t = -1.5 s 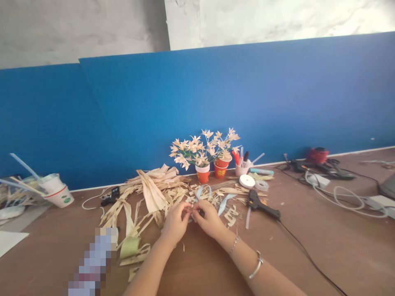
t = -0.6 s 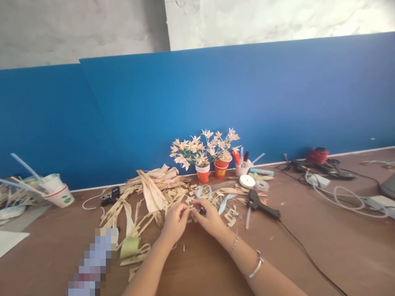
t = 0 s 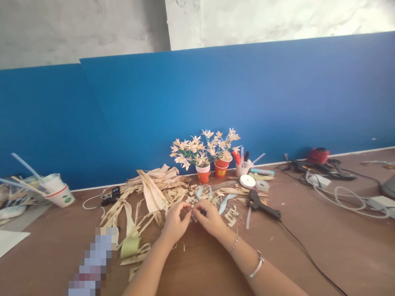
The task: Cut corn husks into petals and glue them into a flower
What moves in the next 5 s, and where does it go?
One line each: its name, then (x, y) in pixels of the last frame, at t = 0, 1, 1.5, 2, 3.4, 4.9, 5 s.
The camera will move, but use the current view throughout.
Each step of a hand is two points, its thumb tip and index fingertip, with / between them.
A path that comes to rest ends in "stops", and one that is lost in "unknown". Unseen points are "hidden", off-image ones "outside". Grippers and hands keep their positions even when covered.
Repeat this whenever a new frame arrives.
left hand: (188, 213)/(191, 209) (191, 211)/(194, 213) (190, 210)/(191, 213) (189, 212)/(190, 216) (188, 213)/(190, 216) (173, 202)/(178, 198) (171, 203)/(175, 195)

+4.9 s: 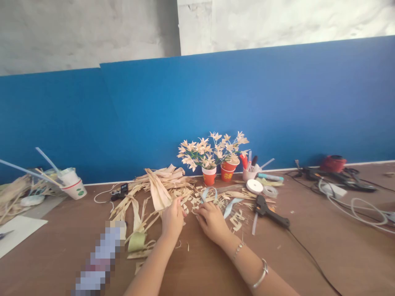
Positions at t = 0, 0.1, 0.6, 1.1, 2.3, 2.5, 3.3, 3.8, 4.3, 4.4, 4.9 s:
small corn husk flower piece: (196, 211) (198, 210) (215, 194) (211, 197) (223, 191) (217, 189) (198, 208) (197, 209) (180, 204) (180, 203) (194, 206)
left hand: (178, 202)/(184, 199) (176, 202)/(181, 195) (165, 198)/(169, 194) (144, 219)/(149, 203) (174, 201)/(178, 195) (186, 203)/(188, 202) (196, 208)/(196, 214) (194, 211)/(195, 215) (180, 201)/(183, 201) (181, 200)/(182, 201) (193, 207)/(193, 209)
right hand: (200, 215)/(193, 215) (202, 213)/(196, 212) (217, 197)/(214, 200) (211, 201)/(208, 204) (225, 193)/(222, 190) (221, 192)/(217, 190) (198, 209)/(198, 214) (198, 211)/(199, 217) (237, 189)/(233, 193) (234, 189)/(231, 192) (196, 206)/(192, 211)

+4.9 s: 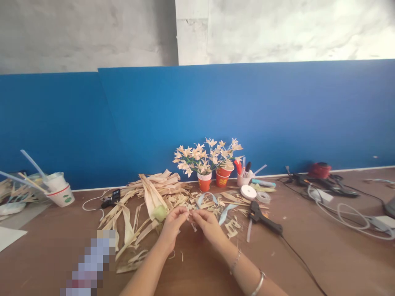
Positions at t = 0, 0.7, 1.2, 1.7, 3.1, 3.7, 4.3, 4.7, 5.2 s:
small corn husk flower piece: (189, 212) (193, 215) (190, 216) (192, 217) (192, 215) (193, 215) (193, 214) (210, 205) (217, 200)
left hand: (189, 213)/(188, 215) (193, 214)/(193, 222) (190, 216)/(187, 222) (190, 218)/(191, 223) (191, 214)/(190, 221) (190, 218)/(193, 219) (190, 220)/(195, 224) (183, 211)/(183, 215) (161, 204)/(155, 201)
right hand: (192, 213)/(188, 218) (188, 221)/(193, 227) (194, 220)/(192, 223) (195, 217)/(195, 221) (191, 218)/(194, 217) (193, 218)/(191, 210) (196, 223)/(189, 210) (212, 210)/(205, 205) (219, 202)/(215, 203)

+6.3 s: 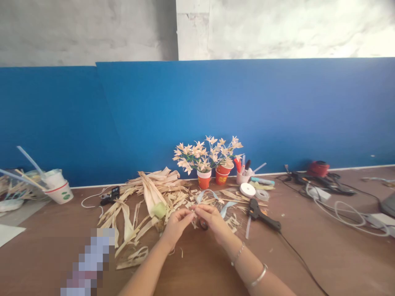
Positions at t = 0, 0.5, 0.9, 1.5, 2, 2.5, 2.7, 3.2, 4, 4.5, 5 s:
small corn husk flower piece: (194, 210) (192, 212) (193, 213) (192, 213) (192, 216) (180, 207) (172, 205) (190, 212) (187, 222) (187, 222) (190, 219)
left hand: (195, 214)/(195, 220) (190, 213)/(191, 219) (190, 214)/(191, 221) (189, 215)/(191, 221) (189, 216)/(191, 222) (181, 208)/(181, 211) (170, 202)/(169, 205) (192, 213)/(190, 219) (192, 217)/(189, 221) (194, 229)/(191, 235) (191, 226)/(191, 229)
right hand: (195, 209)/(191, 210) (194, 213)/(194, 214) (196, 216)/(194, 218) (197, 215)/(194, 217) (197, 217)/(195, 221) (218, 198)/(217, 201) (235, 193)/(234, 194) (192, 210)/(193, 222) (188, 226)/(185, 228) (189, 224)/(188, 232) (192, 217)/(195, 225)

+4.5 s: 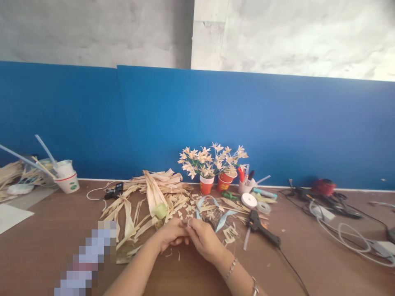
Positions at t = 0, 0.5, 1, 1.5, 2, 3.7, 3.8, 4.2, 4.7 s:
small corn husk flower piece: (187, 225) (189, 223) (195, 215) stops
left hand: (193, 233)/(190, 239) (190, 230)/(190, 233) (192, 222)/(197, 224) (191, 219)/(194, 223) (190, 220)/(193, 218) (185, 210)/(188, 214) (185, 211)/(188, 210) (195, 220)/(196, 220) (190, 215)/(192, 222)
right hand: (189, 228)/(187, 236) (192, 222)/(194, 229) (195, 212)/(196, 221) (194, 213)/(195, 221) (194, 220)/(195, 223) (195, 216)/(194, 221) (195, 218)/(193, 221) (193, 222)/(189, 227) (196, 218)/(193, 222)

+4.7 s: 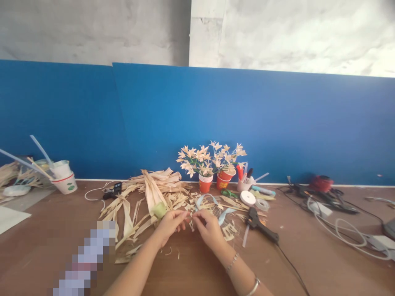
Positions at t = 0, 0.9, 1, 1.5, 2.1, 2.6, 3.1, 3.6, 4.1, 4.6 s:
small corn husk flower piece: (193, 215) (198, 210) (198, 210) (192, 216) (188, 222) (193, 214) stops
left hand: (189, 213)/(191, 220) (187, 212)/(186, 220) (187, 212)/(188, 219) (187, 210)/(187, 222) (187, 227)/(183, 233) (188, 215)/(192, 216) (191, 217)/(192, 222) stops
right hand: (195, 216)/(192, 220) (200, 211)/(198, 215) (200, 211)/(198, 215) (194, 218)/(192, 221) (192, 226)/(189, 227) (194, 212)/(194, 218) (193, 216)/(196, 215) (194, 221)/(190, 223) (192, 214)/(192, 221) (192, 215)/(194, 220)

